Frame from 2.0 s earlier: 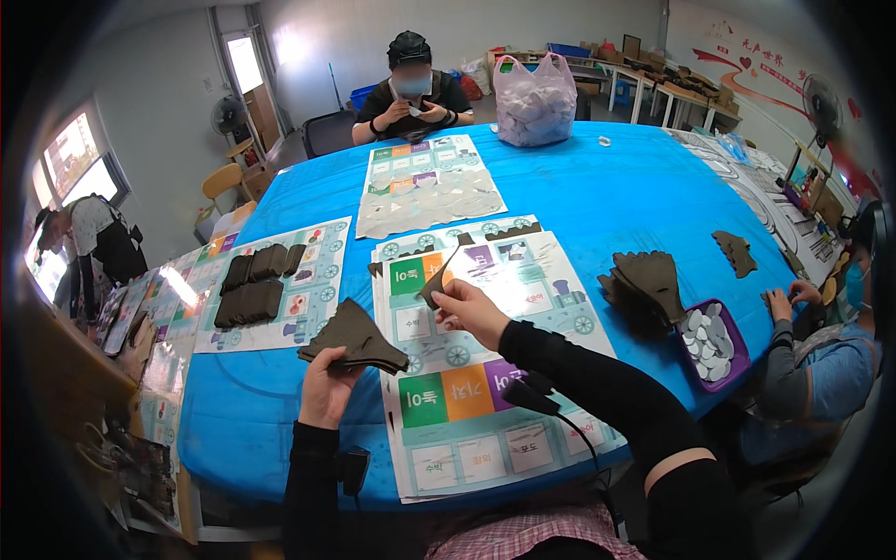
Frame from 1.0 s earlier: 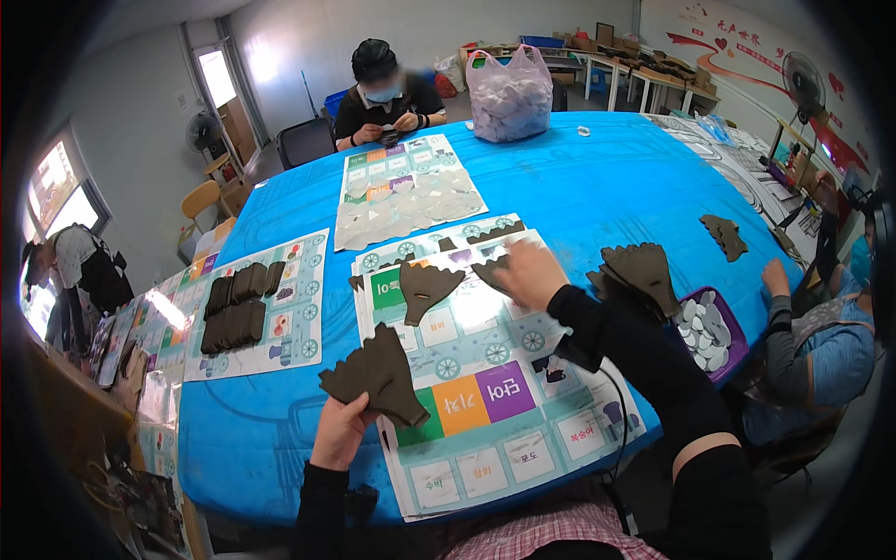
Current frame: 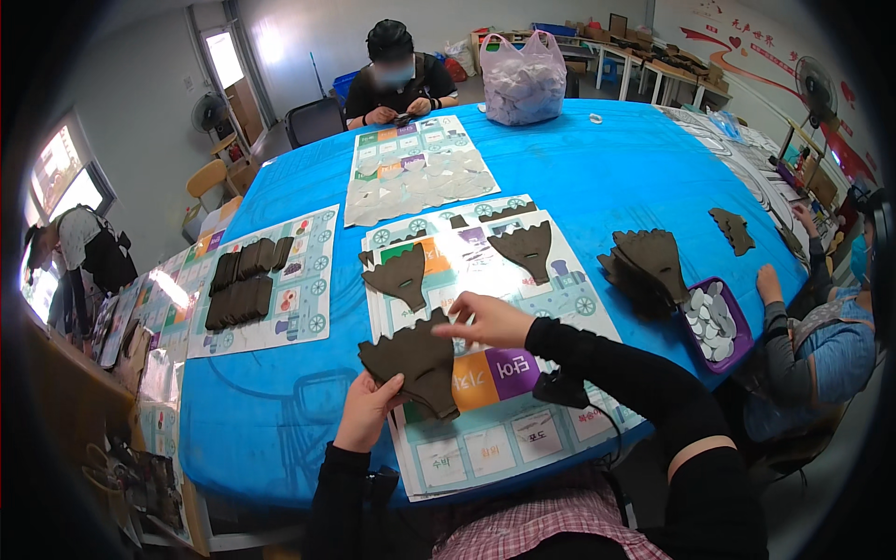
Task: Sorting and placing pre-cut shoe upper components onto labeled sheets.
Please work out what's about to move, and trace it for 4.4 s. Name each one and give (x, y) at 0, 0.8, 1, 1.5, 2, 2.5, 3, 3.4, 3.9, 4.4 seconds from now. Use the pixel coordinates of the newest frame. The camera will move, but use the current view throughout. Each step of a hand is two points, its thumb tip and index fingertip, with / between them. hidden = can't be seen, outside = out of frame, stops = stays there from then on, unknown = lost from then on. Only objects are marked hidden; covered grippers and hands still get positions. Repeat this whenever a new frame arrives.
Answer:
dark brown fan-shaped shoe piece: (417, 363) (434, 341) (501, 315) (563, 317) stops
dark brown fan-shaped shoe piece: hidden hidden (451, 328) (424, 344) stops
dark brown fan-shaped shoe pieces: (399, 374) (400, 347) (423, 360) (439, 418) (444, 439) (450, 433) stops
dark brown fan-shaped shoe piece: hidden hidden hidden (645, 250) (644, 250) (588, 387) (596, 397) stops
dark brown fan-shaped shoe piece: hidden hidden hidden hidden hidden (655, 259) (639, 248) (514, 345) (507, 348) (507, 348)
dark brown fan-shaped shoe piece: hidden hidden hidden hidden hidden hidden hidden (656, 261) (634, 250) (606, 279)
left hand: (397, 373)/(399, 356) (395, 342)/(392, 336) (447, 337)/(442, 345) (394, 419)/(399, 409) (407, 453)/(380, 404) (445, 475)/(434, 432) (457, 477)/(446, 434) (461, 434)/(446, 383) (479, 436)/(479, 387) (452, 461)/(454, 415)
right hand: (440, 330)/(456, 320) (452, 318)/(464, 330) (531, 278)/(529, 295) (649, 252)/(658, 240) (649, 263)/(651, 250) (578, 424)/(587, 400) (634, 256)/(639, 249) (563, 336)/(548, 333) (635, 257)/(643, 244) (604, 289)/(597, 275)

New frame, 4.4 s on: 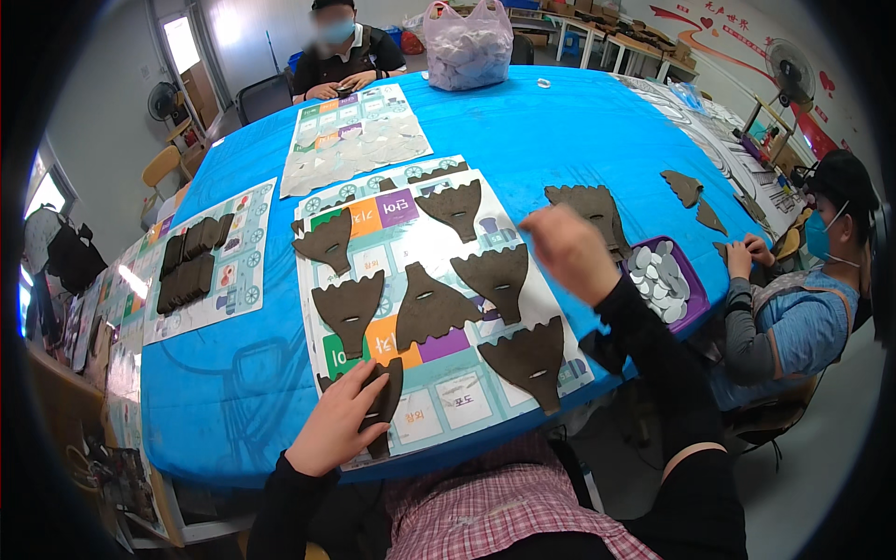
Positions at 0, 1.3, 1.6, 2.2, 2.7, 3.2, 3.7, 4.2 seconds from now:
dark brown fan-shaped shoe piece: (532, 231) (454, 394) stops
dark brown fan-shaped shoe piece: (588, 210) (573, 203) (573, 207) (575, 204) (567, 158) (406, 234) (397, 232) (397, 227)
left hand: (385, 428)/(384, 379) (415, 437)/(422, 390) (378, 417)/(362, 372) (380, 415)/(362, 373) (382, 414)/(366, 371) (382, 415)/(366, 373) (375, 416)/(360, 372) (382, 459)/(339, 414)
right hand: (538, 244)/(528, 229) (576, 220)/(586, 212) (573, 214)/(586, 203) (570, 215)/(585, 201) (580, 161)/(583, 158) (460, 229)/(433, 215) (428, 243)/(411, 221) (570, 395)/(593, 341)

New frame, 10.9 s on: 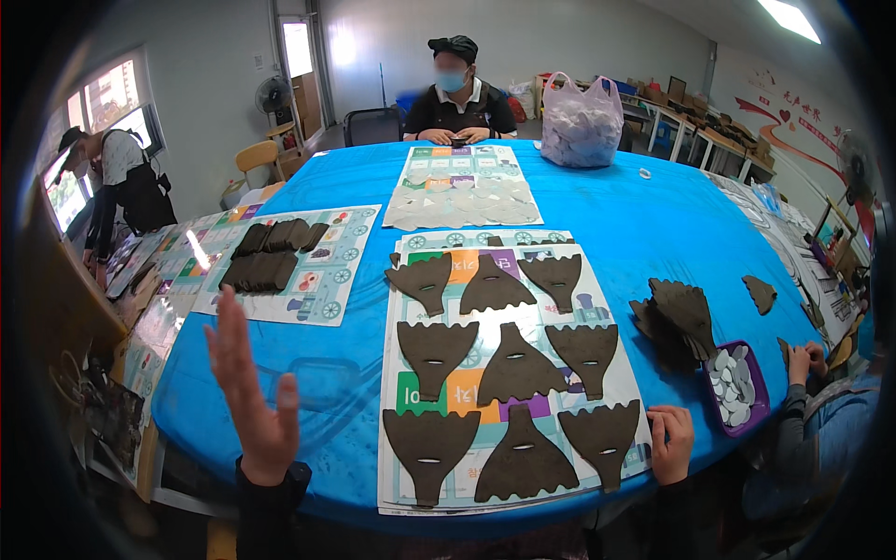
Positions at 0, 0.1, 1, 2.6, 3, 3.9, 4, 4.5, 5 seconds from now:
left hand: (301, 378)/(250, 310) (293, 383)/(244, 314) (323, 438)/(312, 435) (350, 424)/(338, 397) (349, 420)/(337, 393) (336, 420)/(337, 394) stops

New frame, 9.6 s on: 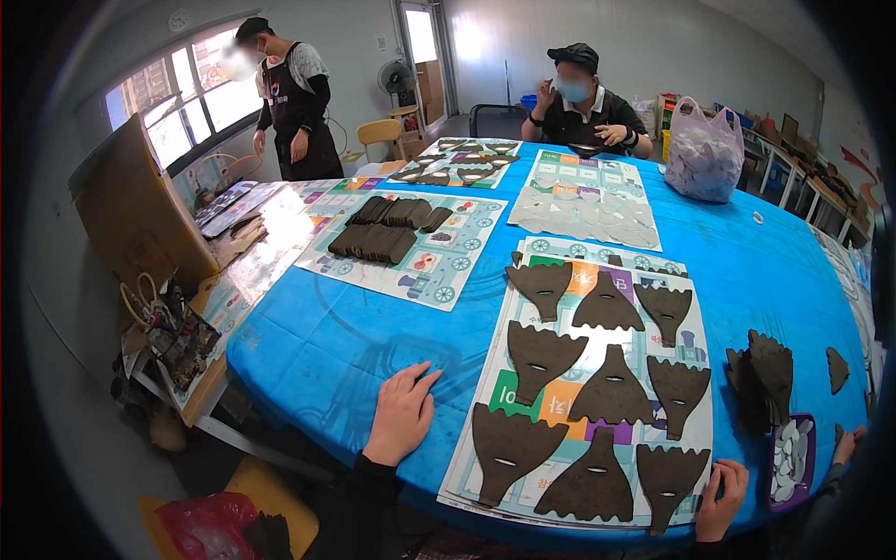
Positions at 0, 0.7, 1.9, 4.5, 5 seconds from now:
left hand: (428, 398)/(436, 373) (423, 392)/(422, 369) (402, 393)/(417, 376) (417, 396)/(421, 382) (419, 391)/(422, 379)

